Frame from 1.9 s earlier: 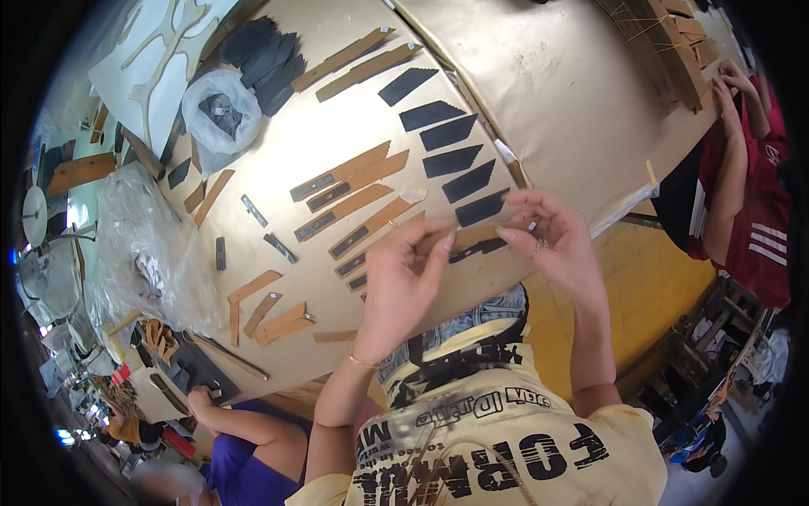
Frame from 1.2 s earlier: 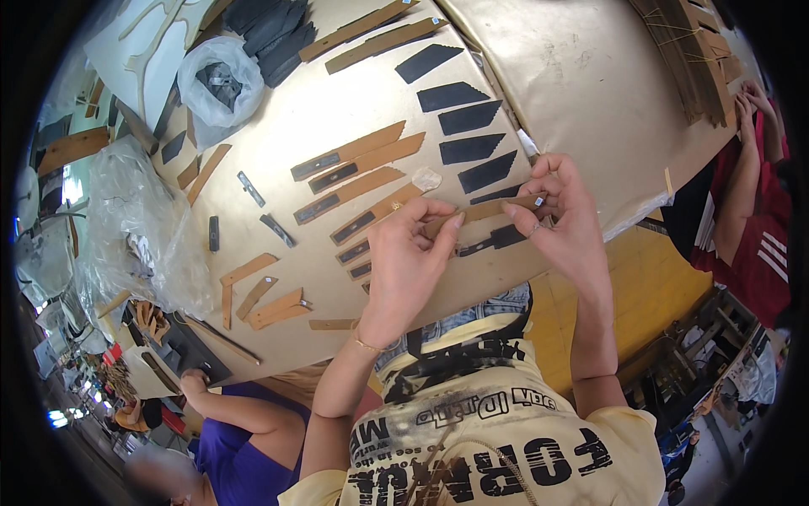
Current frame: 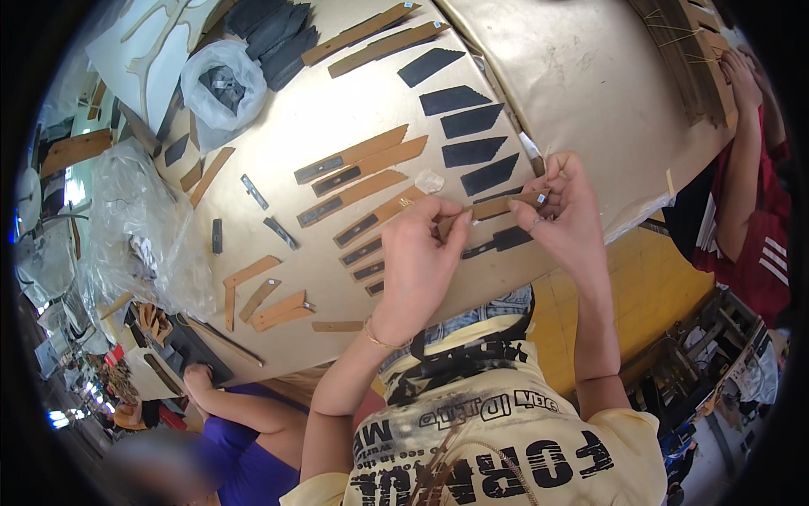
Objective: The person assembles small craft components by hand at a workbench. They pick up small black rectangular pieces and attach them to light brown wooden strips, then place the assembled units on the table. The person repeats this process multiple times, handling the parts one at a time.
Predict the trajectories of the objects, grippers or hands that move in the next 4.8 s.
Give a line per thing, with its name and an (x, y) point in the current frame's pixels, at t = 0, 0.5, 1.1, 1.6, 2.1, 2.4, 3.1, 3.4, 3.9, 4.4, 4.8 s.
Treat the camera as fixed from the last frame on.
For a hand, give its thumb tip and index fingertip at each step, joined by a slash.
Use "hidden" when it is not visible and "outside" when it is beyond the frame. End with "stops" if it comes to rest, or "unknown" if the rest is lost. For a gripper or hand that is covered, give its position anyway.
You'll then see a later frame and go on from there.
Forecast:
light brown strip with white label: (354, 154) (354, 154) (354, 154) (354, 154) (354, 154) (355, 154) (393, 228) (429, 249) (473, 280) (474, 294) (339, 256)
small black rectangular piece: (479, 249) (479, 249) (479, 249) (479, 249) (479, 249) (479, 249) (479, 249) (479, 249) (487, 237) (377, 215) (299, 202)
left hand: (461, 217)/(453, 214) (465, 234)/(475, 212) (465, 232)/(475, 211) (492, 250)/(507, 208) (502, 246)/(506, 213) (347, 218)/(340, 196) (360, 161)/(467, 211) (449, 245)/(464, 233) (482, 247)/(472, 237) (490, 266)/(486, 260) (362, 221)/(359, 214)
right hand: (514, 201)/(544, 178) (528, 196)/(559, 168) (531, 191)/(560, 173) (535, 196)/(560, 177) (515, 144)/(515, 120) (390, 139)/(384, 118) (475, 245)/(478, 233) (532, 226)/(547, 205) (512, 238)/(519, 222) stops

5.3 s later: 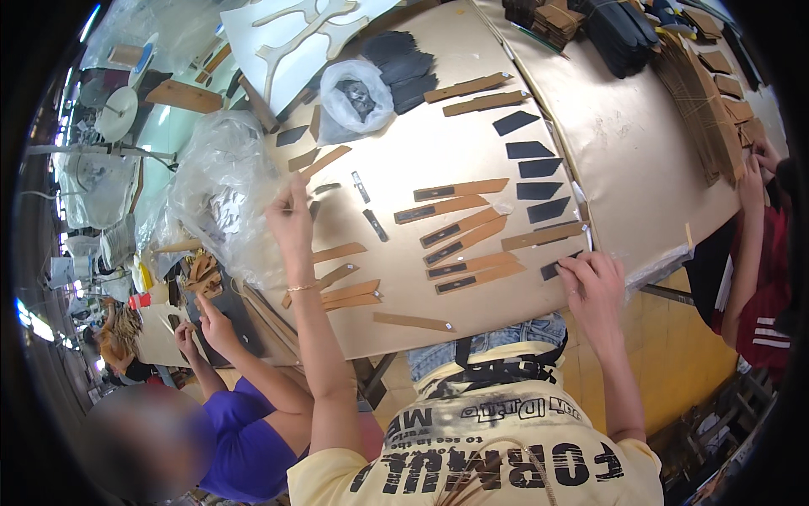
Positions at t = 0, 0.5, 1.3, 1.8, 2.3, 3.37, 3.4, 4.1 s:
light brown strip with white label: (410, 250) (390, 253) (548, 305) (532, 206) (519, 129) (512, 131) stops
left hand: (303, 176)/(303, 178) (390, 241)/(421, 206) (524, 310)/(529, 296) (505, 215)/(502, 202) (493, 140)/(491, 141) (488, 153)/(488, 150) stops
right hand: (563, 271)/(566, 261) (450, 291)/(458, 231) (568, 300)/(579, 268) (558, 207)/(559, 192) (537, 128)/(543, 106) (533, 129)/(547, 109) stops

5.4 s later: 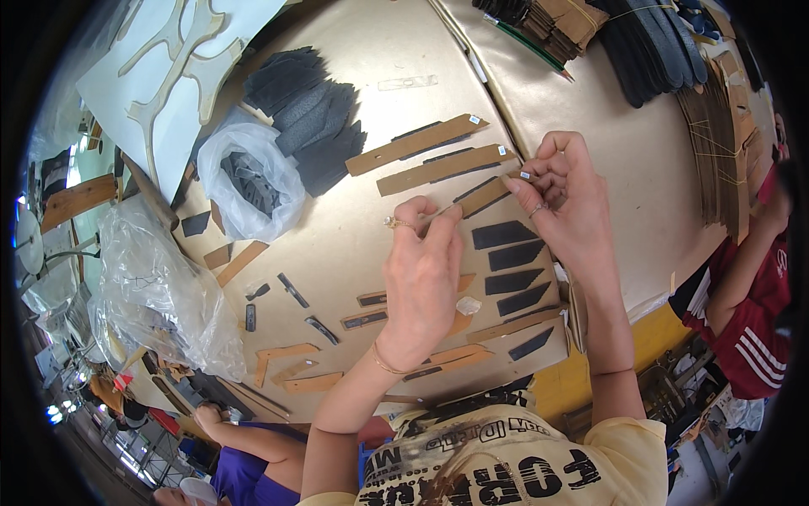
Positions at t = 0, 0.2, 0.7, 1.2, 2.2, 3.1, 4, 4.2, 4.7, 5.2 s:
light brown strip with white label: (479, 197) (480, 197) (478, 197) (480, 195) (468, 195) (466, 194) (456, 180) stops
light brown strip with white label: (383, 297) (383, 297) (383, 297) (383, 297) (383, 297) (383, 297) (383, 297) (383, 297) (383, 297) (413, 314)
left hand: (453, 234)/(456, 211) (452, 234)/(455, 210) (452, 234)/(453, 209) (447, 228)/(447, 201) (510, 235)/(498, 195) (506, 232)/(491, 188) (273, 159)/(264, 145) (254, 162)/(251, 155) (251, 183)/(248, 171) (396, 294)/(392, 279)
right hand: (515, 178)/(538, 157) (512, 183)/(536, 162) (523, 193)/(514, 170) (523, 190)/(526, 164) (520, 179)/(533, 152) (523, 183)/(516, 171) (470, 156)/(472, 147) (425, 170)/(427, 155) (466, 178)/(468, 161) (458, 288)/(444, 275)

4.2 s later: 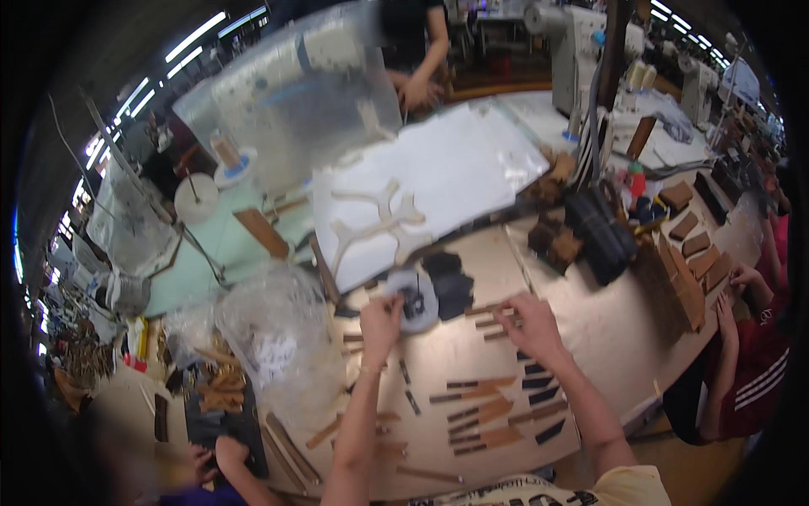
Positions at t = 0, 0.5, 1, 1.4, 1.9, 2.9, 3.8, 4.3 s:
light brown strip with white label: (482, 383) (482, 383) (481, 383) (481, 368) (509, 379) (546, 434) (534, 365) (528, 359)
left hand: (401, 299)/(397, 297) (403, 305)/(400, 300) (464, 394)/(465, 383) (465, 379)/(463, 372) (491, 388)/(493, 388) (525, 448)/(520, 442) (509, 371)/(505, 369) (505, 363)/(505, 359)
right hand: (499, 316)/(501, 310) (518, 318)/(518, 312) (503, 396)/(497, 384) (497, 376)/(486, 360) (536, 376)/(524, 364) (565, 431)/(572, 410) (550, 368)/(558, 346) (547, 363)/(553, 343)

